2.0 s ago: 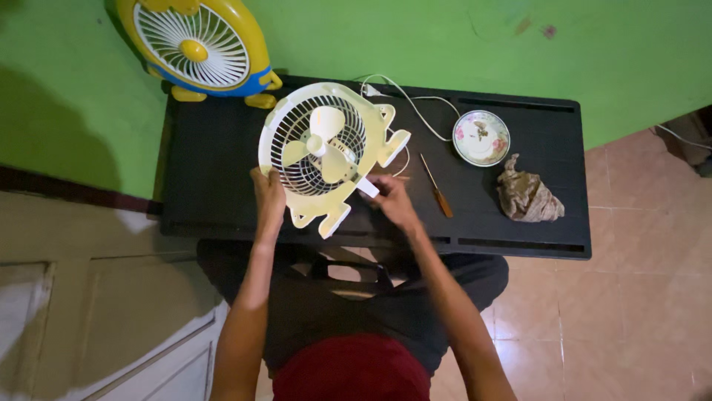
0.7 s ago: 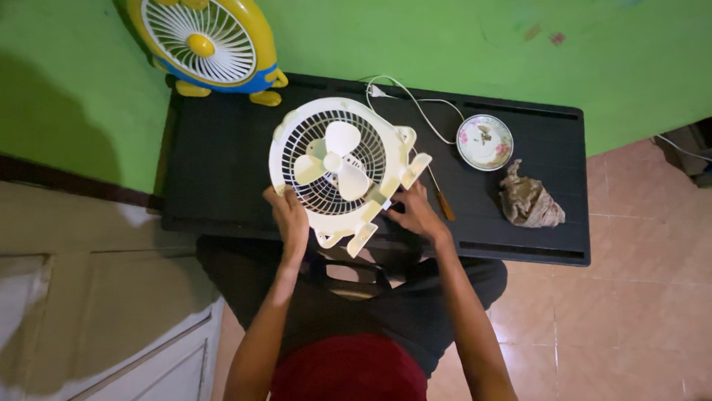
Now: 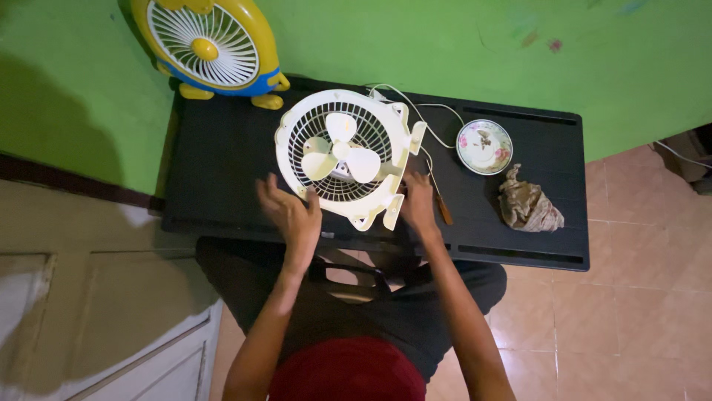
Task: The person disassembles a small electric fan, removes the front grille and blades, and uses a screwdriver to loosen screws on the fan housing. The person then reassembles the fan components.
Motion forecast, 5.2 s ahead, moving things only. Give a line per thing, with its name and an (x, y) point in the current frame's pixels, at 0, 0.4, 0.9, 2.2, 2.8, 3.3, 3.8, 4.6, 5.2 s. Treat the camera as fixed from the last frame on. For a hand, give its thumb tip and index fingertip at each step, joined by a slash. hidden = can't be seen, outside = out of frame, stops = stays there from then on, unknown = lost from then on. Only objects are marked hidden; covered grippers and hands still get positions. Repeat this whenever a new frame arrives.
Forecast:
white fan body with rear grille: (343, 156) (343, 156) (336, 161) (350, 158) (335, 164) (333, 191) stops
yellow and blue fan front grille: (206, 49) (206, 49) (206, 49) (206, 49) (206, 49) (195, 40) (200, 45) (345, 162) (369, 178)
left hand: (311, 189)/(271, 175) (341, 154)/(343, 144) (340, 161)/(344, 155) (346, 161)/(350, 143) (343, 170)/(343, 174) (253, 17)/outside (202, 30)/(207, 27) (298, 209)/(282, 233) (283, 193)/(274, 192)
right hand: (394, 189)/(397, 173) (394, 188)/(396, 171) (393, 187)/(398, 174) (439, 196)/(436, 178) (438, 196)/(434, 176) (441, 194)/(437, 176) (445, 196)/(443, 179) (422, 198)/(473, 186) (430, 204)/(433, 189)

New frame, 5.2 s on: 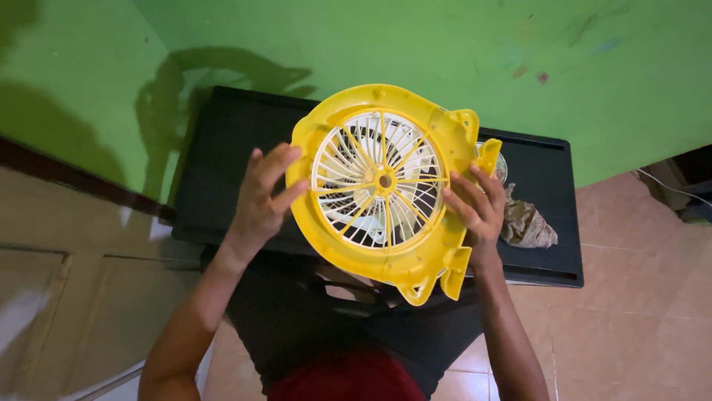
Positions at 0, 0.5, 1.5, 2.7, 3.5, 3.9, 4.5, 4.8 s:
white fan body with rear grille: (362, 189) (362, 189) (362, 189) (360, 153) (357, 152) (355, 152) (359, 159) (359, 160)
yellow and blue fan front grille: (384, 182) (395, 137) (361, 151) (360, 156) (362, 152) (362, 153) (362, 161) (359, 171)
left hand: (307, 188)/(303, 183) (320, 124)/(310, 100) (312, 123)/(305, 137) (328, 148)/(320, 137) (331, 142)/(325, 133) (332, 143)/(323, 130) (318, 139)/(318, 136) (312, 155)/(311, 136)
right hand: (440, 206)/(444, 191) (465, 155)/(467, 140) (403, 168)/(415, 180) (400, 175)/(408, 174) (407, 160)/(418, 171) (402, 169)/(419, 162) (418, 167)/(408, 175) (417, 173)/(410, 170)

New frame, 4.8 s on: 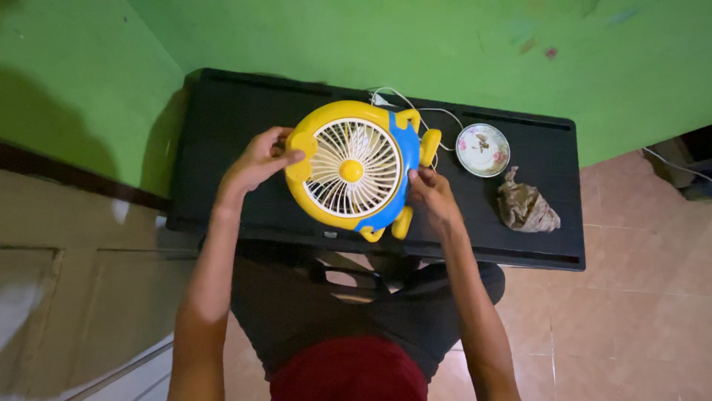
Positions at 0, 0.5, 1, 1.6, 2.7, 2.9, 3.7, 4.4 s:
yellow and blue fan front grille: (352, 170) (354, 166) (346, 162) (346, 159) (343, 165) (347, 163) (349, 154) (348, 154)
left hand: (302, 156)/(300, 136) (306, 147)/(302, 129) (317, 138)/(302, 113) (337, 126)/(319, 102) (374, 211)/(387, 149) (377, 210)/(391, 155) (360, 166)/(355, 130) (321, 106)/(323, 114)
right hand: (411, 172)/(404, 168) (417, 167)/(406, 173) (399, 187)/(397, 179) (395, 198)/(386, 191) (401, 203)/(389, 202) (410, 194)/(397, 200) (408, 188)/(398, 193) (399, 190)/(391, 184)

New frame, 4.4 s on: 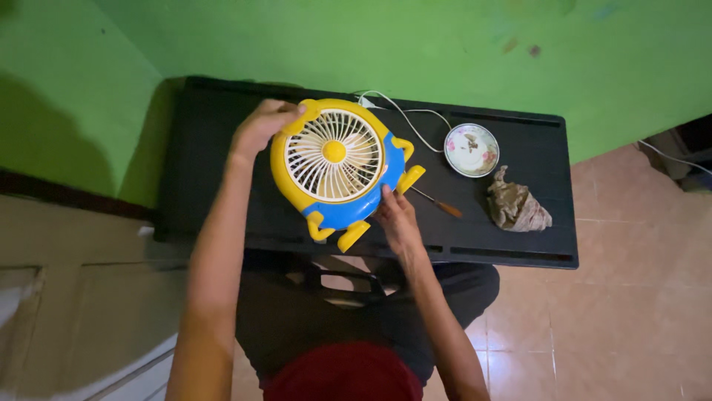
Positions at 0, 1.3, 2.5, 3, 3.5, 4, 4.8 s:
white fan body with rear grille: (336, 160) (336, 161) (327, 169) (325, 168) (316, 159) (322, 162) (327, 164)
crumpled brown rag: (516, 207) (516, 207) (508, 207) (336, 140) (340, 141) (469, 193) (521, 202)
left hand: (306, 106)/(308, 114) (276, 185)/(277, 181) (265, 153)/(271, 149) (264, 154)/(275, 149) (259, 153)/(269, 146) (260, 148)/(268, 142) (267, 149)/(276, 143)
right hand: (388, 189)/(380, 182) (396, 185)/(405, 178) (501, 199)/(532, 193) (341, 155)/(343, 129) (339, 153)/(343, 136) (464, 187)/(466, 184) (303, 151)/(301, 147)

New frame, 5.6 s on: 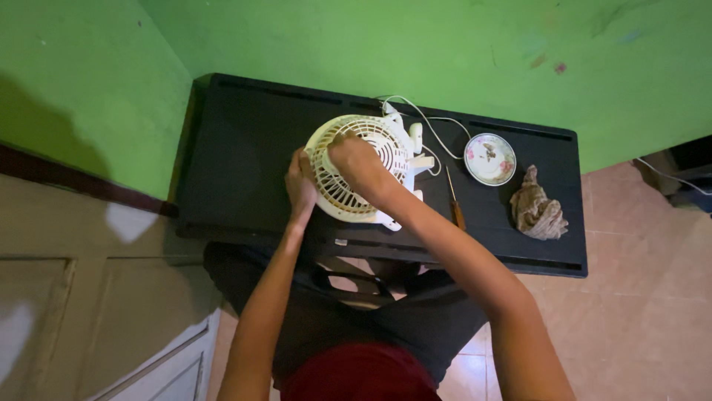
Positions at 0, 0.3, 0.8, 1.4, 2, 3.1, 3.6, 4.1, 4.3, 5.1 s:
left hand: (301, 154)/(311, 150) (301, 154)/(311, 150) (307, 152)/(318, 152) (303, 145)/(306, 145) (398, 156)/(390, 127) stops
right hand: (340, 160)/(339, 157) (345, 163)/(343, 159) (341, 155)/(346, 151) (483, 179)/(483, 180) (488, 168)/(489, 164) (393, 229)/(390, 225) (393, 231)/(390, 225) (391, 230)/(391, 223) (390, 231)/(392, 222) (400, 241)/(394, 222)

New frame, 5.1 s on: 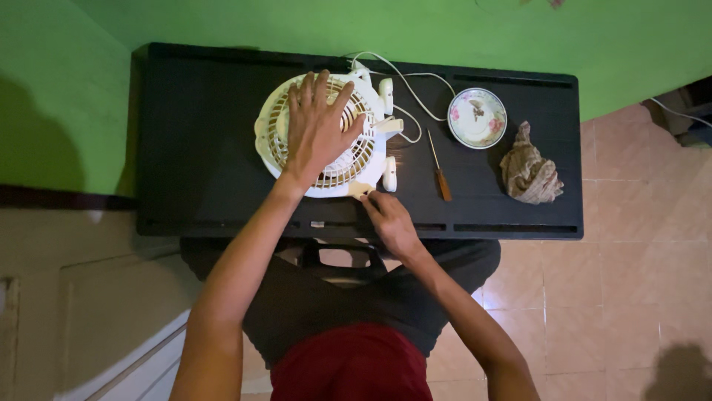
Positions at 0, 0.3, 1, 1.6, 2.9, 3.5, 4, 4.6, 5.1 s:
screwdriver with brown handle: (438, 167) (438, 167) (438, 167) (438, 167) (438, 167) (438, 167) (443, 167) (398, 180) (390, 180)
left hand: (362, 116)/(347, 83) (362, 116)/(348, 83) (365, 115)/(349, 83) (345, 202)/(349, 200) (353, 193)/(354, 192) (352, 192)/(353, 191) (352, 190)/(351, 190) (353, 190)/(361, 189) (355, 191)/(361, 189)
right hand: (375, 214)/(365, 194) (372, 213)/(365, 195) (370, 206)/(363, 196) (367, 200)/(367, 193) (373, 200)/(369, 196) (374, 200)/(373, 195) (440, 179)/(455, 166) (422, 181)/(403, 173) (405, 183)/(393, 175)

